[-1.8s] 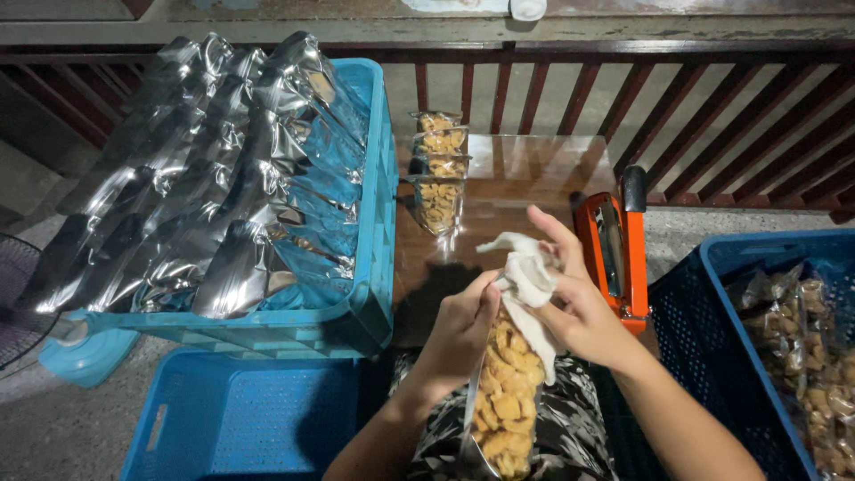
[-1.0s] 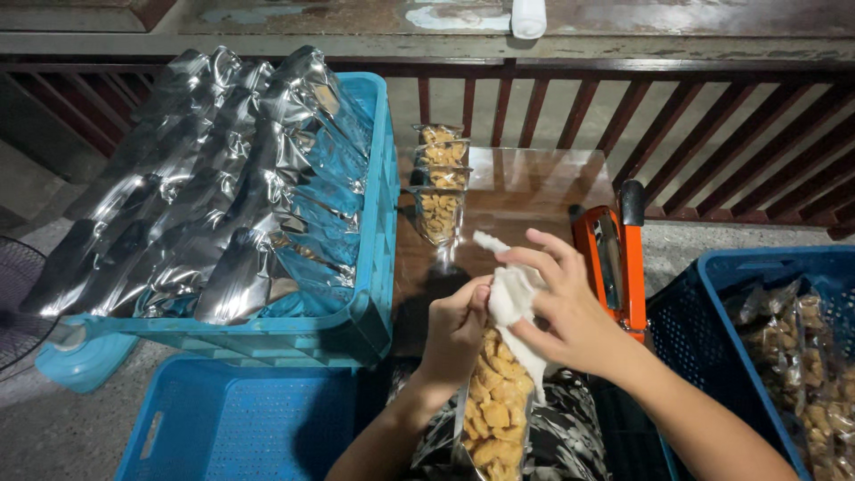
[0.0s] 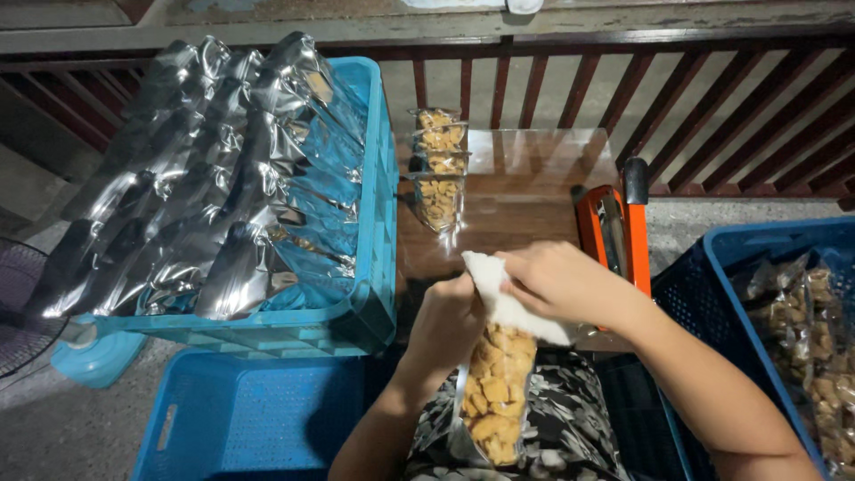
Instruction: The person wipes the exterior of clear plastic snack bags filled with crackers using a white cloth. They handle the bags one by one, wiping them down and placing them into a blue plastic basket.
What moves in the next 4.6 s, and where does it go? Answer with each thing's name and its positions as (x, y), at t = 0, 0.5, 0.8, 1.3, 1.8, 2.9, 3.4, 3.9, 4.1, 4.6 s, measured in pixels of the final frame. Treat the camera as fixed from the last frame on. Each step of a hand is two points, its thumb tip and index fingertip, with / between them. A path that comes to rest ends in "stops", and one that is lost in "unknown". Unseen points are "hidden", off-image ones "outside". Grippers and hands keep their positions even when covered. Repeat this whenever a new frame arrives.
white cloth: (514, 302) (530, 304) (537, 313) (555, 253) (522, 291) (492, 266) (537, 289) (545, 319) (514, 321) (501, 322)
clear and silver bag of crackers: (494, 374) (476, 350) (483, 344) (499, 300) (486, 294) (463, 253) (470, 241) (473, 268) (509, 272) (481, 256)
left hand: (485, 289)/(488, 288) (458, 261)/(465, 267) (472, 257)/(477, 260) (454, 225)/(459, 217) (468, 259)/(460, 240) (482, 255)/(479, 242) (437, 206)/(449, 196) (423, 240)/(467, 226) (473, 270)/(511, 254) (457, 239)/(461, 219)
right hand: (498, 287)/(500, 276) (523, 286)/(523, 268) (509, 279)/(504, 259) (536, 264)/(533, 248) (513, 305)/(523, 273) (484, 268)/(507, 220) (527, 287)/(538, 251) (509, 363)/(511, 312) (508, 330)/(505, 274) (488, 316)/(495, 277)

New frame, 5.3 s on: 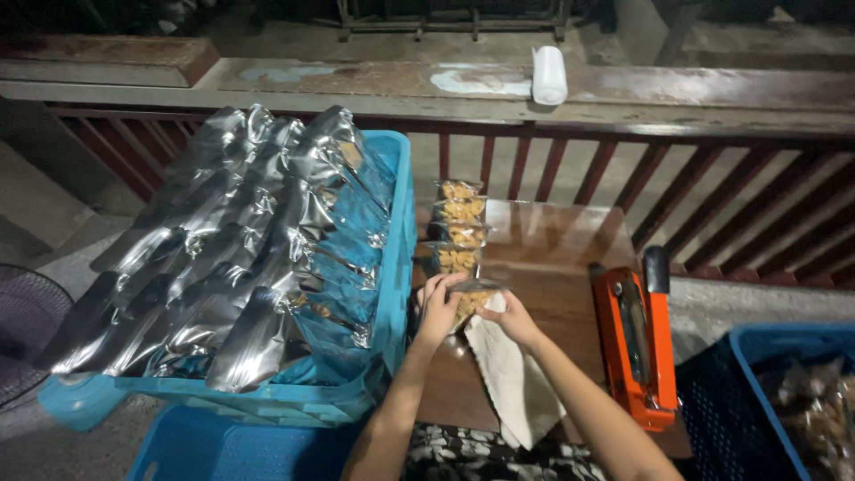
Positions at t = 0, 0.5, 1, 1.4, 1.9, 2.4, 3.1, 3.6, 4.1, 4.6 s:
white cloth: (512, 374) (489, 355) (472, 343) (471, 360) (470, 352) (501, 342) (449, 328) (410, 389) (533, 330) (534, 397)
clear and silver bag of crackers: (466, 305) (449, 286) (465, 289) (461, 299) (449, 289) (433, 316) stops
clear and silver bag of crackers: (265, 341) (265, 341) (265, 341) (265, 341) (265, 341) (265, 341) (265, 341) (348, 340) (459, 337) (476, 432)
left hand: (460, 294)/(458, 280) (462, 292)/(437, 278) (453, 292)/(432, 278) (440, 276)/(438, 269) (441, 284)/(413, 271) (498, 306)/(491, 298) (314, 289)/(274, 278) (352, 320)/(304, 259) (447, 329)/(418, 279) (473, 344)/(468, 352)
right hand: (478, 310)/(481, 289) (476, 287)/(477, 283) (483, 311)/(484, 299) (475, 323)/(481, 274) (477, 317)/(473, 318) (545, 348)/(532, 345) (443, 312)/(413, 300) (366, 411)/(369, 335) (549, 325)/(541, 297) (539, 378)/(526, 356)

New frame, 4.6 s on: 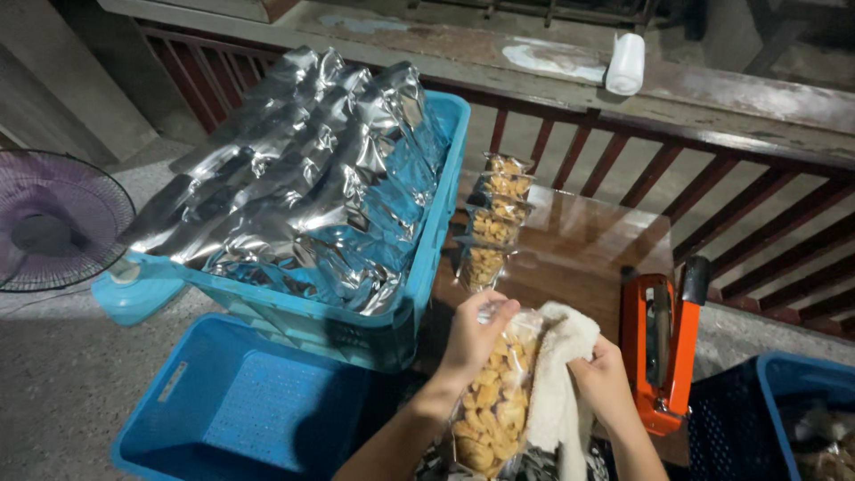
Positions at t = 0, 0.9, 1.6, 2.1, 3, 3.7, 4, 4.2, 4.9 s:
white cloth: (560, 374) (540, 352) (544, 348) (573, 329) (567, 360) (553, 362) (580, 355) (583, 388) (587, 367)
clear and silver bag of crackers: (497, 394) (504, 414) (504, 416) (501, 395) (511, 402) (508, 406) (506, 392) (531, 365) (553, 391)
left hand: (516, 304)/(509, 313) (513, 319)/(519, 323) (516, 310)/(524, 307) (499, 306)/(507, 309) (513, 315)/(522, 320) (520, 323)/(525, 325) (499, 301)/(503, 309) (507, 271)/(513, 276) (563, 360)/(570, 325)
right hand: (568, 357)/(559, 335) (547, 343)/(523, 322) (538, 356)/(521, 316) (581, 324)/(573, 301) (568, 342)/(570, 326) (547, 343)/(543, 319) (573, 345)/(565, 326) (572, 362)/(553, 340) (582, 347)/(581, 331)

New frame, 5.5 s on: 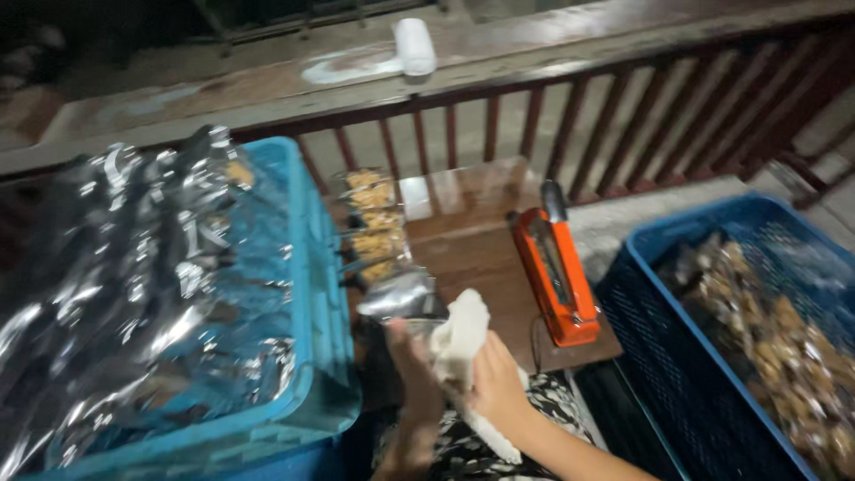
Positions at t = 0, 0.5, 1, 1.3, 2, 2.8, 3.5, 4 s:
white cloth: (465, 354) (446, 337) (479, 341) (511, 308) (541, 344) (496, 300) (510, 358) (500, 299)
clear and silver bag of crackers: (412, 314) (409, 315) (441, 291) (490, 293) (510, 300) (461, 277) (444, 337) (449, 268)
left hand: (393, 325)/(428, 311) (400, 346)/(443, 338) (421, 311)/(466, 305) (500, 306)/(494, 280) (497, 272)/(478, 239) (456, 295)/(448, 277) (440, 325)/(442, 308) (409, 298)/(393, 271)
right hand: (453, 379)/(462, 336) (430, 347)/(434, 315) (461, 356)/(471, 310) (496, 304)/(506, 275) (530, 370)/(543, 327) (461, 320)/(483, 279) (485, 345)/(505, 302) (489, 255)/(480, 244)

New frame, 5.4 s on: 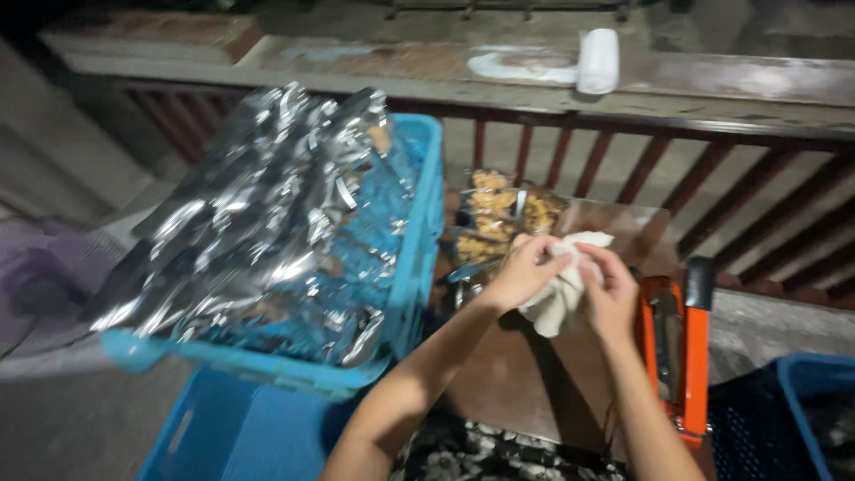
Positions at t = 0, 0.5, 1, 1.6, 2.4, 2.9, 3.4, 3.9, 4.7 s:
white cloth: (561, 283) (471, 333) (435, 315) (415, 328) (575, 456) (638, 433) (587, 444) (615, 478) (638, 461)
clear and silver bag of crackers: (294, 265) (294, 265) (294, 265) (359, 296) (488, 467) (503, 480) outside outside outside
left hand: (566, 260)/(555, 239) (453, 287)/(446, 276) (307, 269)/(282, 264) (386, 287)/(386, 296) (485, 365)/(496, 374) (518, 387)/(518, 383) (519, 387)/(540, 386) (529, 413)/(548, 400) (535, 411)/(551, 402)
right hand: (582, 269)/(583, 250) (493, 314)/(538, 278) (414, 323)/(425, 301) (385, 340)/(388, 318) (559, 392)/(542, 370) (584, 470)/(588, 406) (547, 397)/(550, 376) (573, 440)/(570, 406) (612, 436)/(609, 405)

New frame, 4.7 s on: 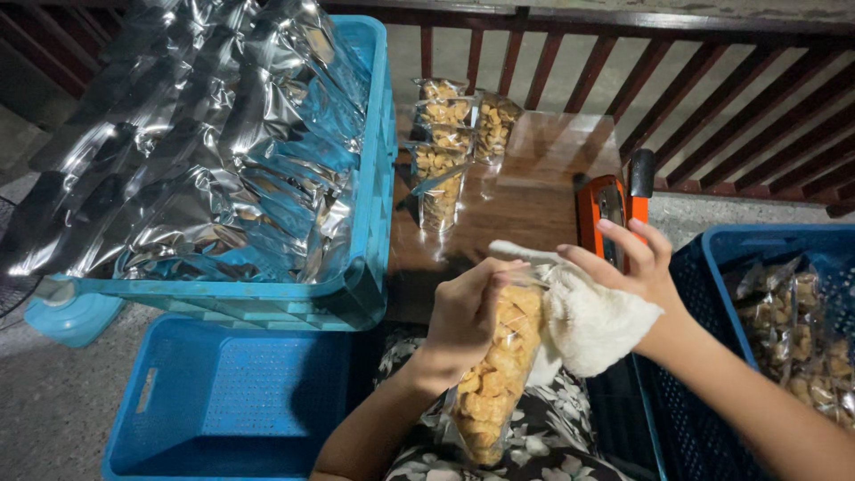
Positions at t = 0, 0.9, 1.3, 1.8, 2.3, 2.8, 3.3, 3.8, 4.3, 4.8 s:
white cloth: (592, 314) (554, 285) (582, 292) (569, 297) (579, 287) (577, 284) (566, 271) (584, 301) (578, 333) (565, 303)
clear and silver bag of crackers: (497, 367) (485, 338) (488, 323) (493, 316) (519, 286) (570, 201) (563, 217) (586, 221) (555, 229) (543, 223)
left hand: (505, 272)/(518, 266) (513, 243)/(516, 238) (497, 236)/(498, 239) (493, 227)/(504, 218) (493, 193)/(499, 187) (557, 214)/(539, 173) (563, 260)/(548, 213) (565, 226)/(579, 212) (501, 199)/(543, 183) (506, 199)/(564, 206)
right hand: (570, 299)/(567, 272) (534, 269)/(530, 221) (577, 287)/(577, 241) (571, 272)/(569, 236) (545, 269)/(553, 257) (554, 277)/(563, 254) (559, 230)/(606, 184) (558, 261)/(602, 237) (565, 300)/(602, 270) (531, 300)/(538, 262)

